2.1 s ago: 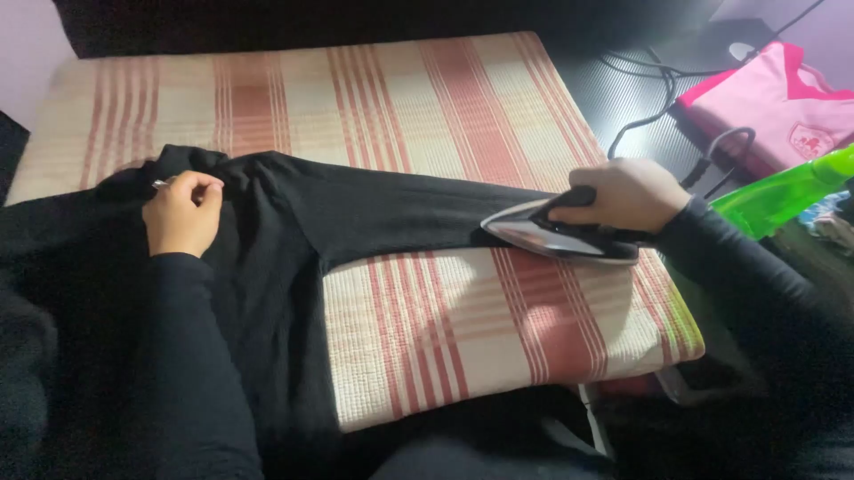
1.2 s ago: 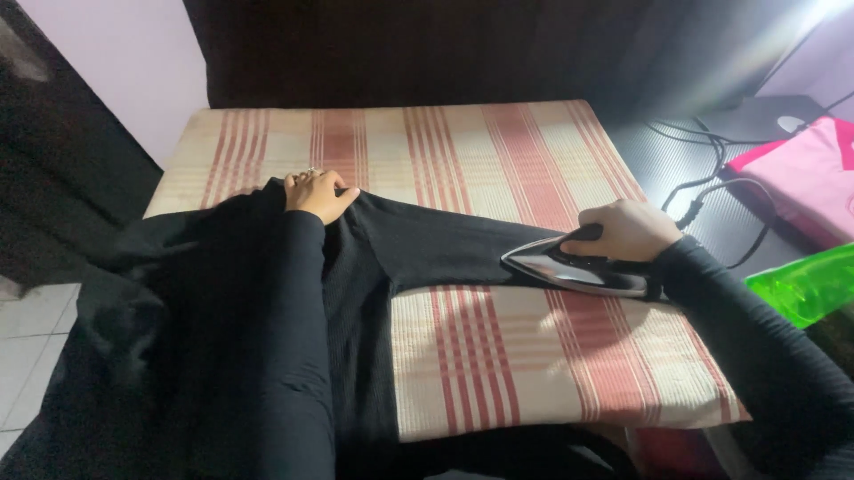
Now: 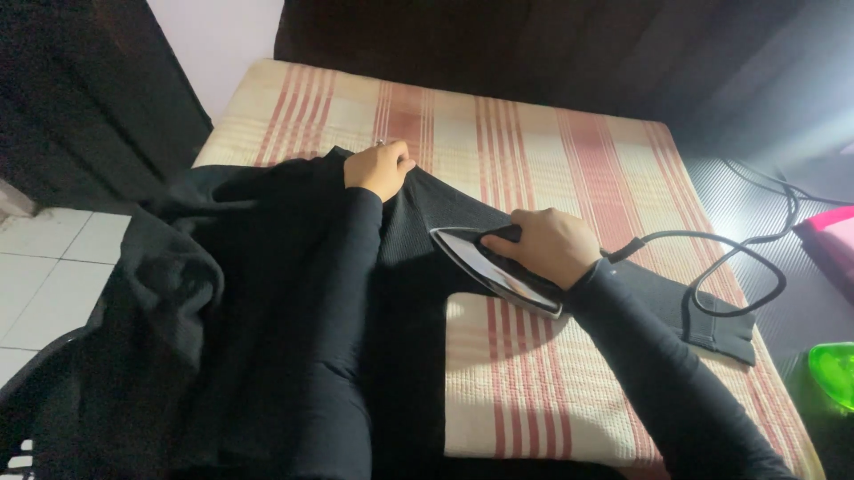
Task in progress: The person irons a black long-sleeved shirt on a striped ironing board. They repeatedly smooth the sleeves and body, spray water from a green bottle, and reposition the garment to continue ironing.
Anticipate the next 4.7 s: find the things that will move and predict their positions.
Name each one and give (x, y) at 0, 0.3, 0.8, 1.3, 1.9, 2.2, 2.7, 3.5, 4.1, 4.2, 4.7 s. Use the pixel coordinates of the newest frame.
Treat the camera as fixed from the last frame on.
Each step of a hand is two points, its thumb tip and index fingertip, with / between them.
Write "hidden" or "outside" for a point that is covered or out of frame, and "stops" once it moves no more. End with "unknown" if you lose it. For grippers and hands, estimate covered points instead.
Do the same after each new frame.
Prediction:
black and silver clothes iron: (503, 267) (478, 254) (460, 233) (482, 237) (645, 286) (627, 280) (518, 233) (446, 219) (472, 261) (460, 245) (491, 238)
black long-sleeved shirt: (387, 300) (392, 296) (394, 292) (395, 289) (401, 295) (407, 291) (404, 289) (409, 295) (406, 295) (401, 295) (396, 290)
left hand: (415, 162)/(405, 169) (414, 161)/(406, 168) (407, 153)/(406, 160) (413, 153)/(408, 152) (429, 178)/(419, 179) (428, 174)/(420, 177) (430, 168)/(421, 172) (396, 146)/(396, 144) (395, 149)/(393, 145) (393, 147)/(392, 144) (413, 155)/(408, 155)
right hand: (486, 240)/(515, 238) (461, 224)/(494, 221) (440, 198)/(475, 202) (460, 204)/(491, 197) (639, 260)/(666, 261) (617, 253)/(640, 255) (502, 203)/(532, 202) (440, 177)/(457, 180) (457, 218)/(477, 226) (454, 214)/(466, 219) (478, 200)/(497, 202)

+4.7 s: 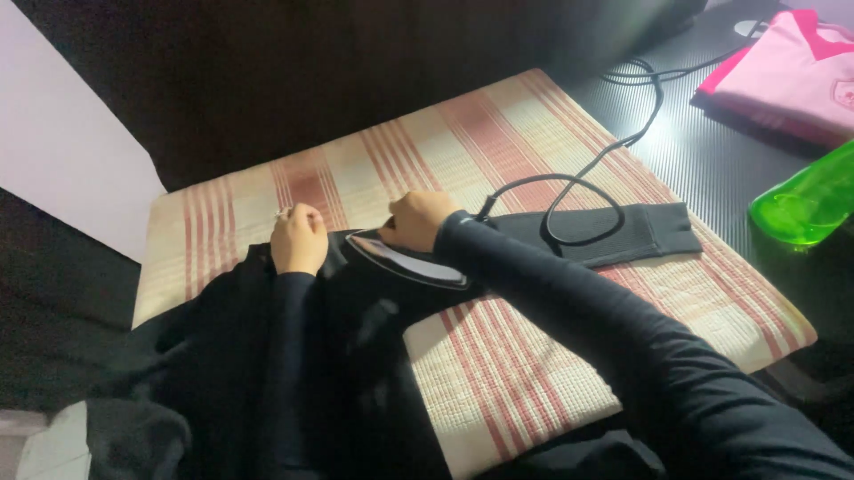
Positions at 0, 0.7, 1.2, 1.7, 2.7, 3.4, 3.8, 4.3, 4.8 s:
black and silver clothes iron: (412, 257) (593, 241) (667, 223) (680, 246) (521, 230) (391, 242) (409, 254) (519, 238) (566, 150)
black long-sleeved shirt: (350, 347) (295, 335) (295, 335) (295, 335) (349, 350) (345, 363) (354, 359) (352, 348) (347, 348)
left hand: (316, 217)/(313, 219) (433, 244)/(422, 217) (434, 239)/(424, 217) (400, 228)/(393, 214) (312, 231)/(309, 237) (306, 230)/(303, 241) (302, 230)/(299, 235) (304, 230)/(299, 238) (311, 233)/(303, 247)
right hand: (380, 233)/(403, 223) (572, 202)/(598, 200) (666, 168)/(698, 185) (677, 200)/(715, 220) (493, 212)/(523, 204) (354, 229)/(388, 214) (367, 245)/(399, 229) (488, 219)/(519, 208) (550, 116)/(578, 122)

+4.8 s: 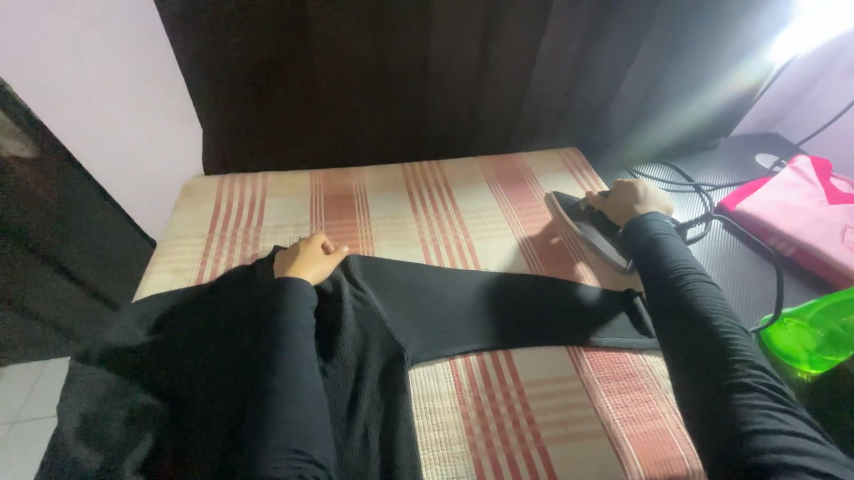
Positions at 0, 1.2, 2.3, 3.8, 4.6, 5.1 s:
black and silver clothes iron: (596, 227) (638, 192) (638, 192) (638, 192) (645, 191) (620, 335)
black long-sleeved shirt: (358, 367) (336, 398) (181, 156) (324, 341) (332, 351) (324, 354)
left hand: (347, 246)/(333, 257) (343, 338)/(301, 299) unknown
right hand: (591, 194)/(615, 205) (666, 328)/(659, 307) (726, 200)/(725, 201) (675, 334)/(655, 318) (652, 227)/(664, 219) (616, 324)/(656, 326)

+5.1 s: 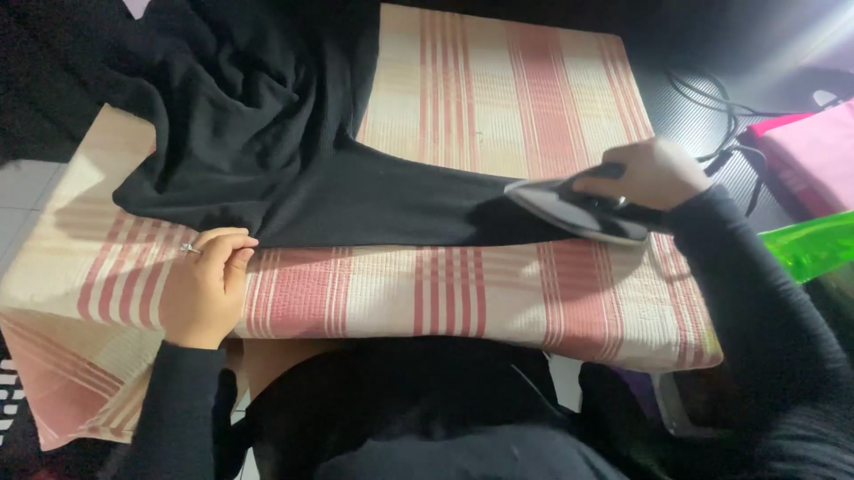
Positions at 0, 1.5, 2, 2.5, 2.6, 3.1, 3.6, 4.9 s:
black and silver clothes iron: (584, 208) (408, 191) (336, 218) (394, 202) (411, 222) (534, 226) (481, 238) (481, 203)
left hand: (242, 250)/(251, 244) (225, 250)/(225, 250) (211, 247)/(214, 245) (243, 255)/(250, 236) (256, 261)/(259, 237) (218, 250)/(223, 240) (204, 241)/(208, 227) (288, 286)/(290, 254)
right hand: (579, 177)/(617, 190) (367, 164)/(413, 162) (291, 202)/(342, 191) (357, 189)/(403, 179) (380, 211)/(425, 195) (519, 214)/(556, 218) (457, 224)/(498, 225) (452, 171)/(498, 173)

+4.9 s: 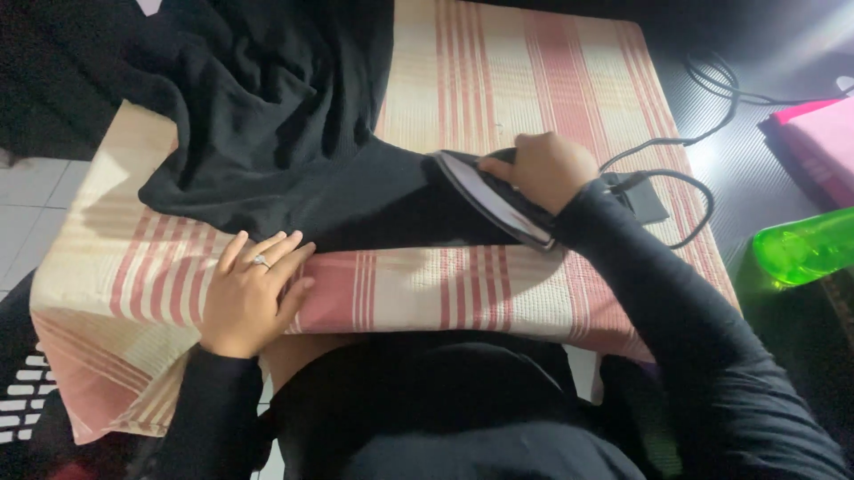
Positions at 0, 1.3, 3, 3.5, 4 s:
black and silver clothes iron: (498, 196) (729, 152) hidden hidden hidden
black long-sleeved shirt: (300, 127) (300, 127) (302, 139) (314, 244) (368, 256)
left hand: (311, 281)/(311, 250) (311, 258)/(320, 241) (302, 255)/(298, 269) outside/(310, 475) (157, 378)/(151, 390)
right hand: (472, 164)/(517, 166) (739, 112)/(770, 163) unknown

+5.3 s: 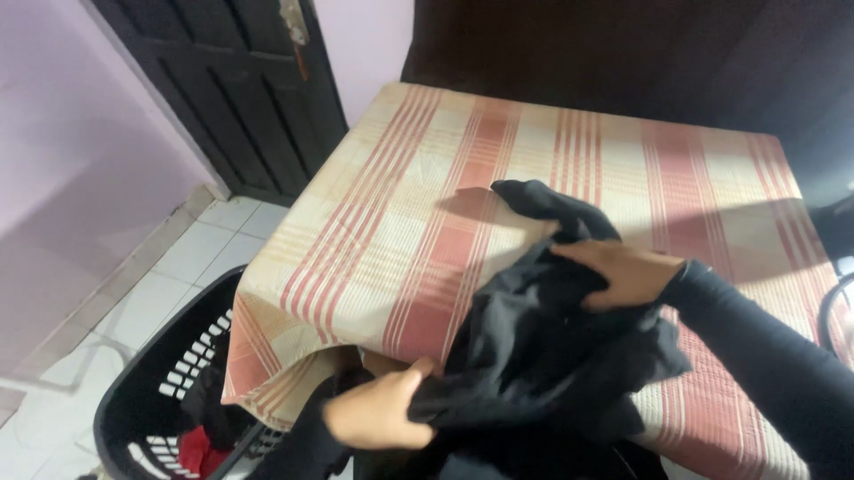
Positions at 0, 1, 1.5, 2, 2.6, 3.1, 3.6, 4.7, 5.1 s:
black long-sleeved shirt: (554, 333) (448, 177) (455, 204) (473, 205) (448, 222) (437, 165) (443, 220) (447, 212) (448, 230)
left hand: (425, 434)/(432, 385) (354, 235)/(350, 206) (400, 259)/(387, 266) (458, 218)/(454, 218) (413, 338)/(421, 306) (339, 179)/(344, 171) (381, 291)/(384, 287) (469, 282)/(466, 283) (480, 329)/(481, 330)
right hand: (587, 308)/(551, 241) (719, 256)/(722, 260) (752, 244)/(748, 252) (774, 228)/(782, 227) (751, 214)/(773, 186) (809, 181)/(814, 178) (783, 261)/(786, 230) (784, 217)/(780, 239) (805, 226)/(799, 236)

